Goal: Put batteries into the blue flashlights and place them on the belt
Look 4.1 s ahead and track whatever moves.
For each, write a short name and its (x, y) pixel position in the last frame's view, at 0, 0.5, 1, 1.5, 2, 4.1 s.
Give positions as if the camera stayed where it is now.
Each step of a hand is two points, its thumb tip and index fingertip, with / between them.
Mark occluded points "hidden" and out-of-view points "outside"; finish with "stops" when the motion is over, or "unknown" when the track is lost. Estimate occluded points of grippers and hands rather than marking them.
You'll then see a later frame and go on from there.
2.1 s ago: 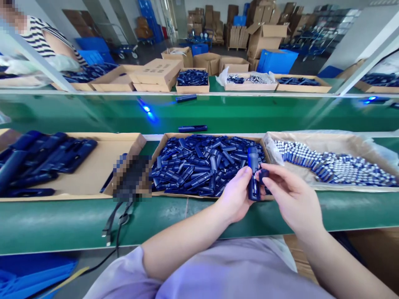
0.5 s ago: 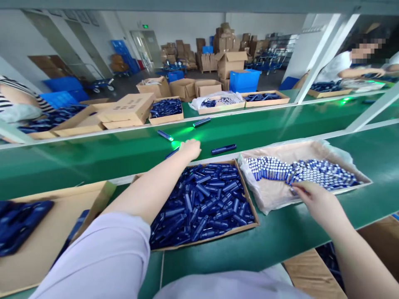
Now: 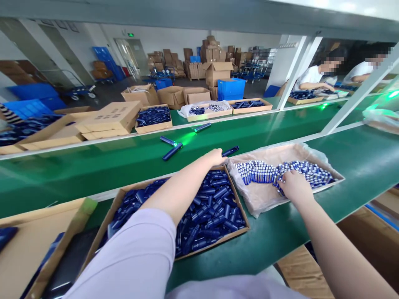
blue flashlight: (229, 152) (217, 147) (201, 263) (182, 273) (179, 282) (200, 267)
small blue battery: hidden (275, 183) (215, 250) (201, 267) hidden hidden
left hand: (226, 157)/(222, 154) (215, 133)/(213, 135) (204, 204)/(216, 199) (193, 208)/(203, 202) (193, 209)/(203, 203) (214, 216)/(230, 220)
right hand: (279, 179)/(284, 180) (277, 180)/(278, 177) (226, 258)/(223, 257) (211, 281)/(202, 275) (242, 239)/(233, 218) unknown

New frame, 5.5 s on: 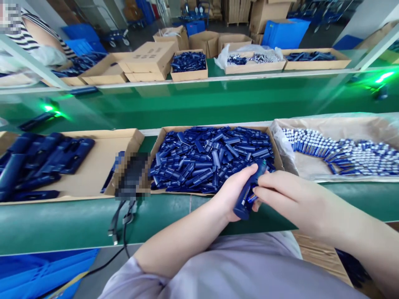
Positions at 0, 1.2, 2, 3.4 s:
blue flashlight: (249, 191) (242, 183) (219, 168) (238, 168)
small blue battery: (252, 199) (244, 195) (228, 172) hidden
left hand: (256, 165)/(269, 177) (242, 154)/(252, 156) (218, 147)/(230, 144) (242, 157)/(249, 162)
right hand: (268, 198)/(257, 202) (261, 215)/(245, 198) (237, 147)/(237, 153) (247, 177)/(240, 175)

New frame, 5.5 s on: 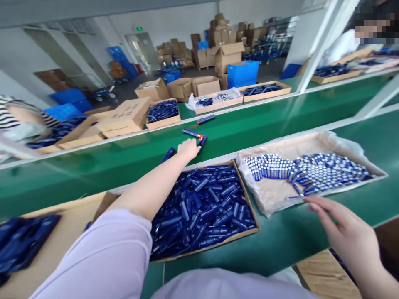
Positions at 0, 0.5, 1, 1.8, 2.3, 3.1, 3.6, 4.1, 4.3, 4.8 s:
blue flashlight: hidden (220, 144) (231, 224) (215, 220) (224, 225) (231, 233) (233, 238) (230, 233) stops
small blue battery: hidden (293, 178) (240, 240) (225, 236) hidden hidden hidden hidden hidden hidden
small blue battery: hidden hidden hidden hidden hidden (292, 191) (233, 252) (229, 239) stops
right hand: (313, 210)/(308, 203) (297, 183)/(299, 187) (247, 248)/(244, 245) (235, 271)/(225, 245) (273, 220)/(264, 199) (289, 185)/(290, 186) (253, 267)/(236, 265) (293, 181)/(297, 185) (296, 178)/(301, 179) (294, 187)/(298, 190)

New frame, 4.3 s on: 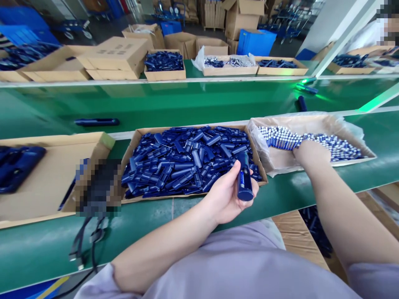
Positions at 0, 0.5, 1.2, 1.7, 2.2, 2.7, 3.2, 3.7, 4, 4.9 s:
blue flashlight: (244, 174) (245, 176) (246, 176) (247, 153) (251, 145) (240, 171) (239, 173) (241, 172) (240, 173) (247, 189)
small blue battery: hidden (295, 152) (253, 177) (261, 175) (251, 178) (240, 181) (237, 176) (245, 178) (244, 179) (221, 219)
left hand: (238, 162)/(253, 176) (239, 162)/(254, 176) (244, 162)/(249, 171) (251, 157)/(249, 149) (256, 156)/(248, 147) (243, 157)/(242, 169) (239, 159)/(253, 172) (244, 157)/(248, 169) (244, 159)/(248, 170) (229, 182)/(265, 198)
right hand: (296, 149)/(299, 152) (293, 156)/(297, 159) (253, 182)/(252, 175) (259, 169)/(254, 167) (242, 168)/(239, 163) (250, 179)/(238, 177) (276, 162)/(274, 158) (245, 172)/(249, 170) (245, 173)/(246, 177) (203, 152)/(209, 153)

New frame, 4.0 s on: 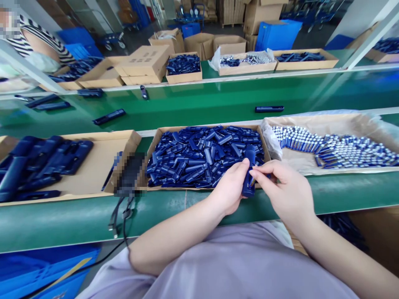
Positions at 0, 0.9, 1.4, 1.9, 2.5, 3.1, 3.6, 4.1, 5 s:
blue flashlight: (249, 171) (229, 189) (211, 158) (219, 163) (214, 164) (217, 163) (211, 93) (222, 93) (222, 93)
blue flashlight: (109, 117) (109, 117) (109, 117) (109, 117) (109, 117) (109, 117) (109, 117) (252, 92) (251, 152)
blue battery cover: hidden hidden (255, 157) (226, 176) (223, 173) (224, 175) hidden hidden hidden
small blue battery: (251, 177) (225, 210) (224, 167) hidden hidden hidden hidden hidden hidden
left hand: (252, 158)/(256, 169) (232, 177)/(268, 196) (218, 153)/(227, 159) (223, 159)/(235, 157) (218, 157)/(232, 165) (222, 158)/(240, 160) (213, 109)/(213, 114) (242, 101)/(237, 100) (243, 148)/(253, 148)
right hand: (253, 171)/(253, 175) (214, 150)/(219, 151) (255, 150)/(250, 143) (231, 174)/(225, 172) (229, 173)/(225, 166) (272, 175)/(265, 169) (287, 201)/(282, 196) (283, 204)/(283, 187) (279, 166)/(277, 162)

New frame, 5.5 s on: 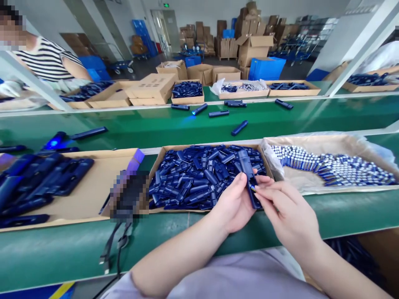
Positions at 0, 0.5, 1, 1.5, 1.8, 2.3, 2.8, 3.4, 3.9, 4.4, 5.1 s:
blue flashlight: (250, 179) (256, 187) (258, 189) (258, 187) (259, 185) (260, 185) (254, 180) (253, 183) (261, 190) (257, 191) (256, 190)
small blue battery: (253, 188) (273, 184) (258, 196) (257, 194) (258, 194) (258, 196) hidden hidden hidden hidden hidden
small blue battery: hidden hidden hidden hidden hidden hidden hidden (296, 163) (260, 196) (253, 197) hidden
small blue battery: hidden hidden hidden hidden hidden hidden hidden hidden hidden (302, 167) (262, 204)
left hand: (245, 174)/(256, 172) (253, 179)/(264, 183) (255, 182)/(266, 185) (256, 182)/(266, 184) (255, 181)/(267, 183) (256, 181)/(266, 182) (248, 175)/(257, 175) (249, 176)/(259, 179) (261, 183)/(264, 189) (252, 181)/(271, 194) (256, 182)/(260, 192)
right hand: (260, 196)/(254, 192) (284, 188)/(275, 182) (266, 205)/(257, 199) (265, 206)/(254, 199) (263, 206)/(256, 195) (264, 207)/(256, 199) (276, 194)/(265, 179) (298, 160)/(300, 160) (259, 197)/(262, 196) (303, 174)/(305, 173) (266, 201)/(266, 198)

